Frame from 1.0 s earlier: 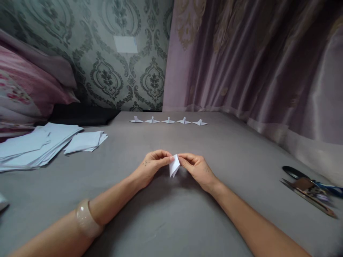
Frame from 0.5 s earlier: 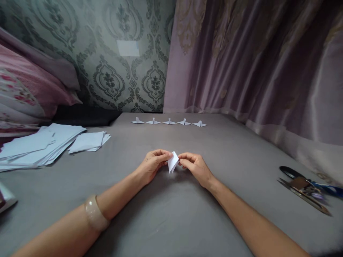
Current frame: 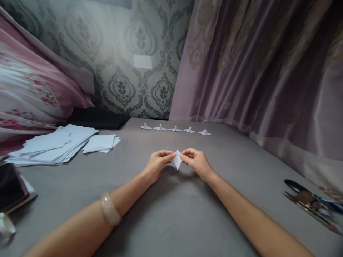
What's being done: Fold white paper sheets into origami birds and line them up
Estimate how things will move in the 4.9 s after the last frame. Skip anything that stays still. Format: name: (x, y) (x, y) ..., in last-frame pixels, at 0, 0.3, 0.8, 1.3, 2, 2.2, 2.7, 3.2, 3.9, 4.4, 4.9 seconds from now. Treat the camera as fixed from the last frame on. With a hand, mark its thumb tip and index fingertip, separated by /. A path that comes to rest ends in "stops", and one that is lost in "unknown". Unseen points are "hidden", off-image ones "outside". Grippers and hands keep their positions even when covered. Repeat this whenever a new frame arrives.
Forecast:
folded white origami paper: (177, 160) (172, 156) (174, 152) (177, 155) (174, 152) (174, 153) (177, 156) (177, 165) (176, 158) stops
left hand: (176, 155)/(175, 155) (171, 150)/(168, 150) (173, 153)/(170, 153) (176, 155)/(173, 154) (175, 154)/(173, 154) (175, 153)/(173, 155) (181, 159)/(179, 159) (180, 159)/(178, 166) (179, 156)/(178, 161) (180, 156)/(179, 164) (180, 161)/(179, 162)
right hand: (179, 156)/(181, 157) (175, 151)/(177, 151) (174, 155)/(174, 152) (175, 155)/(175, 158) (177, 154)/(175, 156) (176, 155)/(176, 157) (175, 156)/(174, 157) (176, 154)/(177, 162) (176, 155)/(174, 159) (177, 155)/(177, 161) (178, 152)/(179, 157)

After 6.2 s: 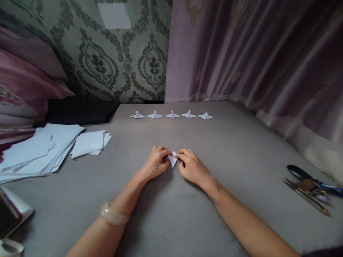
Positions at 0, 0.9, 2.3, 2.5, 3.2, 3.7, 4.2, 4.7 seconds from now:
left hand: (166, 160)/(174, 156) (170, 153)/(171, 155) (166, 155)/(174, 155) (166, 156)/(173, 157) (167, 156)/(173, 157) (172, 157)/(174, 158) (175, 157)/(175, 155) (172, 159)/(176, 159)
right hand: (183, 162)/(173, 157) (179, 154)/(177, 157) (182, 154)/(175, 151) (184, 153)/(178, 152) (181, 157)/(172, 155) (183, 156)/(178, 155) (180, 156)/(175, 150) (184, 151)/(181, 145)

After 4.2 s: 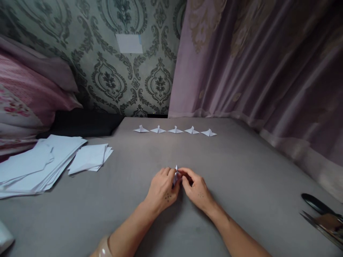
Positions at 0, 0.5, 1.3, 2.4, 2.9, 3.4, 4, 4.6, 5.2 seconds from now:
left hand: (178, 179)/(178, 177) (175, 181)/(178, 180) (179, 169)/(182, 176) (173, 177)/(175, 176) (171, 183)/(178, 179) (174, 177)/(174, 181) (173, 177)/(173, 178) (171, 190)/(177, 185) (170, 181)/(172, 185)
right hand: (184, 177)/(177, 171) (188, 172)/(184, 165) (183, 171)/(183, 175) (185, 178)/(178, 176) (186, 184)/(179, 181) (184, 177)/(182, 181) (183, 176)/(182, 179) (186, 181)/(176, 176) (190, 183)/(180, 178)

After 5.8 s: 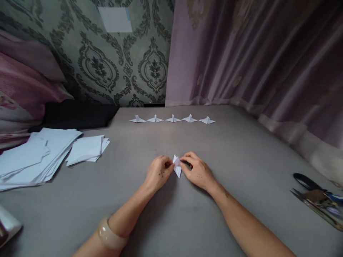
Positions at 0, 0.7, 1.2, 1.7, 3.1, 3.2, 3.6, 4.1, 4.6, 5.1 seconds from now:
folded white origami paper: (177, 166) (180, 161) (176, 153) (179, 161) (172, 161) (172, 160) (173, 162) (173, 166) (176, 172) (176, 172)
left hand: (173, 165)/(173, 167) (179, 159)/(179, 156) (176, 156)/(175, 156) (180, 160)/(182, 156) (173, 159)/(173, 158) (174, 159)/(174, 159) (173, 157)/(174, 160) (176, 161)/(177, 159) (181, 167)/(183, 166) (181, 165)/(184, 167)
right hand: (182, 164)/(179, 160) (180, 160)/(180, 156) (185, 159)/(181, 154) (183, 158)/(177, 158) (174, 160)/(175, 157) (177, 159)/(177, 159) (177, 161)/(177, 160) (179, 162)/(180, 160) (182, 161)/(183, 163) (184, 161)/(184, 155)

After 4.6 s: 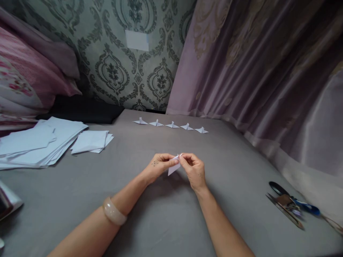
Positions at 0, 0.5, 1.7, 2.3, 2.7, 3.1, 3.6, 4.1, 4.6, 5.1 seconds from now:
left hand: (180, 161)/(181, 161) (180, 159)/(181, 162) (177, 157)/(177, 159) (174, 159)/(173, 158) (165, 165)/(171, 166) (167, 167)/(170, 168) (169, 164)/(169, 167) (169, 164)/(168, 166) (170, 165)/(174, 167) (163, 171)/(171, 172)
right hand: (181, 157)/(181, 159) (182, 157)/(182, 153) (184, 154)/(182, 152) (175, 161)/(177, 161) (177, 166)/(173, 166) (178, 169)/(174, 169) (176, 166)/(176, 169) (175, 166)/(176, 169) (177, 166)/(175, 166) (181, 175)/(172, 170)

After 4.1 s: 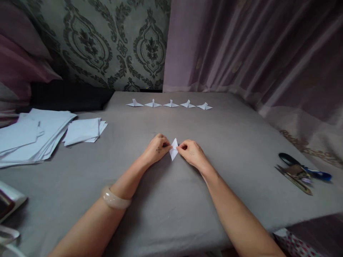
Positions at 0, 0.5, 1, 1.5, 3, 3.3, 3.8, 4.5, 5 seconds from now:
left hand: (171, 147)/(170, 149) (172, 147)/(177, 148) (165, 154)/(174, 154) (157, 151)/(166, 151) (174, 151)/(176, 148) (176, 147)/(177, 150) (177, 143)/(175, 146) (173, 150)/(173, 153) (167, 159)/(176, 154)
right hand: (178, 148)/(179, 151) (180, 148)/(177, 147) (185, 156)/(175, 151) (186, 155)/(177, 156) (181, 153)/(174, 147) (188, 145)/(184, 140) (181, 144)/(179, 147) (181, 150)/(178, 150) (186, 155)/(178, 154)

